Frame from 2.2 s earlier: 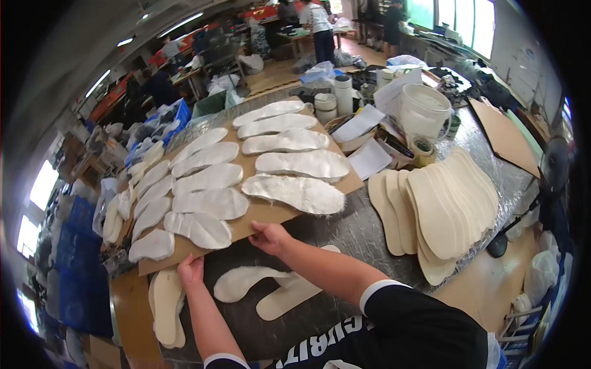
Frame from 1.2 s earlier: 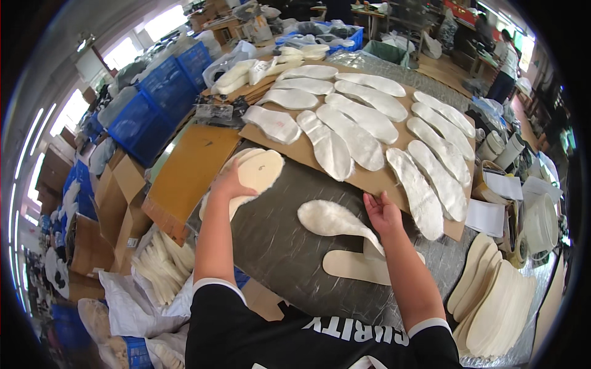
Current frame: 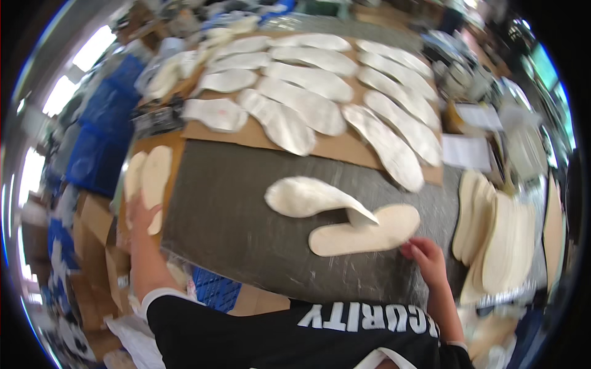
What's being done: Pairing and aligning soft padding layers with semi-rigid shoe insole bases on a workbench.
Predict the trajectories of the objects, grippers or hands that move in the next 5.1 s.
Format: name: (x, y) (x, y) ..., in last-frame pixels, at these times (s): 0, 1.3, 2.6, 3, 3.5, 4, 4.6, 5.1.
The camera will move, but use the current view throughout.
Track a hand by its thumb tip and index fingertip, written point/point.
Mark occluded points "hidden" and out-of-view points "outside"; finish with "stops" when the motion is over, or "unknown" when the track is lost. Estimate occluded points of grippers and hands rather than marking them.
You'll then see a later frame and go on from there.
white fluffy padding layer: (320, 198) (306, 182) (375, 276) (378, 277) (401, 278) (424, 278) stops
cream felt insole base: (365, 234) (362, 224) (366, 220) (374, 217) (392, 283) (374, 280) (377, 285) (377, 285)
left hand: (158, 209)/(138, 188) (278, 172)/(281, 166) (341, 234)/(345, 214) (343, 229)/(349, 218) (361, 264)/(376, 255) (347, 304)/(362, 264) (353, 306)/(372, 278) (355, 304)/(371, 277)
right hand: (410, 248)/(407, 241) (364, 244)/(363, 235) (416, 278)/(420, 273) (409, 291)/(415, 281) (431, 296)/(432, 276) (429, 284)/(429, 273) (405, 305)/(397, 288) (406, 306)/(397, 288)

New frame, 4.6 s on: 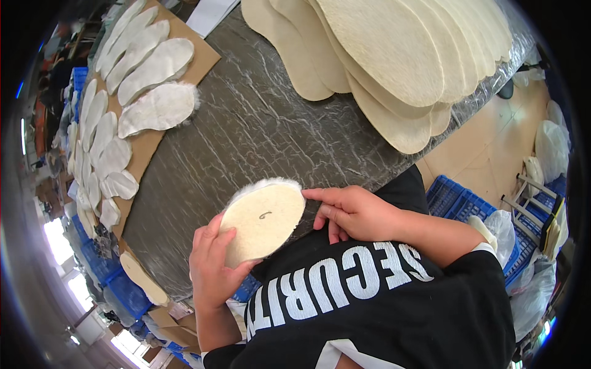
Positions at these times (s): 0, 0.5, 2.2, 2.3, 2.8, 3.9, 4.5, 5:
white fluffy padding layer: (259, 187) (259, 187) (259, 187) (259, 187) (259, 187) (259, 187) (259, 187) (233, 191)
cream felt insole base: (256, 227) (256, 226) (256, 232) (257, 232) (248, 193) (239, 182) stops
left hand: (257, 260)/(232, 233) (257, 258)/(232, 232) (262, 260)/(244, 232) (264, 261)/(244, 231) (259, 233)/(226, 196) (250, 220)/(218, 187) (254, 220)/(222, 186) (256, 218)/(223, 185)
right hand: (324, 211)/(303, 196) (323, 214)/(300, 197) (291, 181)/(289, 177) (302, 184)/(297, 177) (301, 174)/(299, 166) (296, 212)/(278, 199) (294, 213)/(292, 206) (285, 201)/(268, 188)

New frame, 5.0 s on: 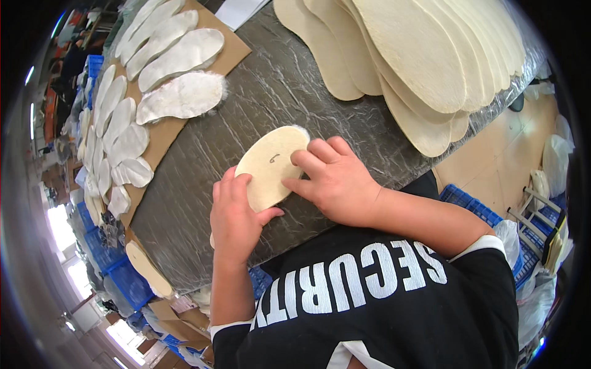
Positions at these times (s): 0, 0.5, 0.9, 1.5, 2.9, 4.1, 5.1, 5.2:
white fluffy padding layer: (259, 189) (253, 176) (247, 183) (239, 193) (233, 173) (254, 199) (310, 217) (315, 219)
cream felt insole base: (263, 175) (216, 213) (173, 235) (205, 217) (198, 217) (222, 231) (237, 237) (247, 238)
left hand: (275, 213)/(246, 177) (236, 223)/(224, 202) (212, 202)/(213, 195) (236, 200)/(242, 201) (235, 208)/(228, 206) (245, 225)/(238, 211) (260, 232)/(239, 214) (261, 235)/(243, 217)
right hand: (308, 196)/(292, 182) (313, 201)/(271, 147) (267, 214)/(216, 194) (267, 200)/(221, 175) (272, 201)/(226, 167) (271, 205)/(270, 193) (266, 200)/(270, 212) (266, 208)/(271, 218)

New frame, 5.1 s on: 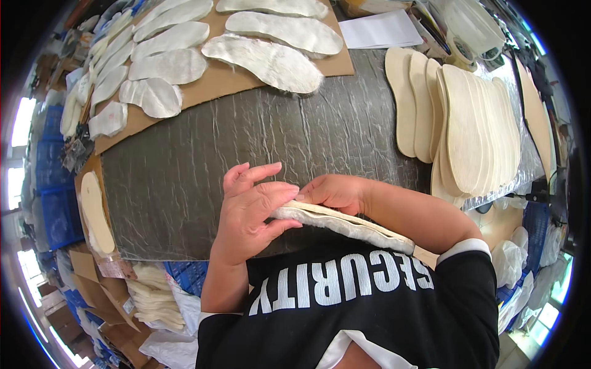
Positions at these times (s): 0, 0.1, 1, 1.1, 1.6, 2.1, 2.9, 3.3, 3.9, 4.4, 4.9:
white fluffy padding layer: (337, 227) (341, 231) (323, 231) (324, 231) (329, 231) hidden hidden hidden hidden hidden hidden
cream felt insole base: (340, 215) (343, 219) (325, 215) (321, 216) (332, 220) (314, 201) (90, 200) (98, 214) stops
cream felt insole base: (462, 129) (462, 129) (462, 129) (462, 129) (462, 129) (462, 129) (462, 129) (462, 129) (509, 114) (424, 118) (284, 41)
cream felt insole base: hidden hidden hidden hidden hidden hidden hidden hidden (509, 109) (434, 98) (498, 154)
left hand: (298, 224)/(294, 198) (297, 227)/(296, 203) (292, 227)/(281, 210) (292, 227)/(282, 211) (298, 234)/(295, 225) (304, 212)/(292, 179) (87, 230)/(82, 223) (203, 154)/(200, 141) (413, 186)/(428, 178) (441, 103)/(428, 60) (231, 9)/(245, 2)
right hand: (293, 198)/(289, 211) (290, 205)/(287, 217) (332, 231)/(323, 214) (332, 232)/(325, 217) (350, 236)/(349, 218) (334, 237)/(326, 180) (352, 210)/(351, 186) (442, 188)/(457, 178) (530, 150)/(534, 154) (495, 139)/(506, 136) (533, 195)/(546, 201)

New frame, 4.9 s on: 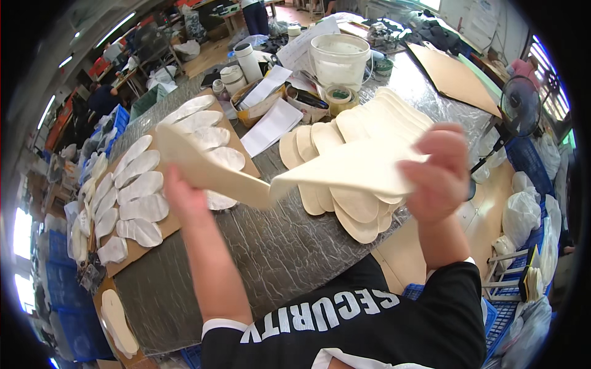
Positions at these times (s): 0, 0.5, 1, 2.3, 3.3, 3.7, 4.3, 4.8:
cream felt insole base: (212, 171) (168, 298) (250, 283) (158, 302) (251, 264) (271, 258) stops
cream felt insole base: (356, 170) (357, 187) (351, 191) stops
white fluffy padding layer: (218, 199) (218, 199) (218, 199) (263, 272) (295, 234) stops
left hand: (168, 165)/(175, 156) (141, 275)/(147, 272) (217, 264)/(246, 259) (166, 328)/(153, 285) (258, 301)/(237, 258) (271, 291)/(262, 256) stops
right hand: (396, 171)/(398, 167) (399, 225)/(399, 217) (378, 201)/(380, 191) (314, 248)/(310, 240) (326, 239)/(318, 210) (324, 252)/(306, 242) (321, 252)/(303, 241) (317, 250)/(302, 242)

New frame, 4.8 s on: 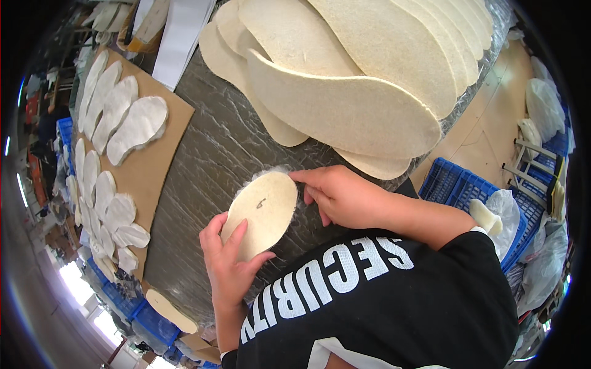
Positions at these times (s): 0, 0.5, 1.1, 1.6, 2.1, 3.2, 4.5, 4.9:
cream felt insole base: (257, 220) (262, 217) (269, 243) (272, 240) (267, 240) (247, 237) (243, 232) (244, 233)
white fluffy padding layer: (268, 173) (268, 173) (268, 173) (252, 216) (241, 233) (228, 242) (214, 233) (223, 232)
left hand: (271, 258)/(244, 225) (278, 255)/(250, 220) (251, 259)/(247, 247) (256, 239)/(253, 233) (245, 258)/(237, 250) (232, 243)/(242, 238) (221, 251)/(224, 250) (217, 244)/(223, 240)
right hand: (315, 191)/(290, 178) (306, 216)/(283, 161) (322, 244)/(264, 209) (320, 242)/(268, 209) (314, 235)/(264, 215) (269, 246)/(215, 247) (260, 246)/(205, 229) (261, 248)/(208, 229)

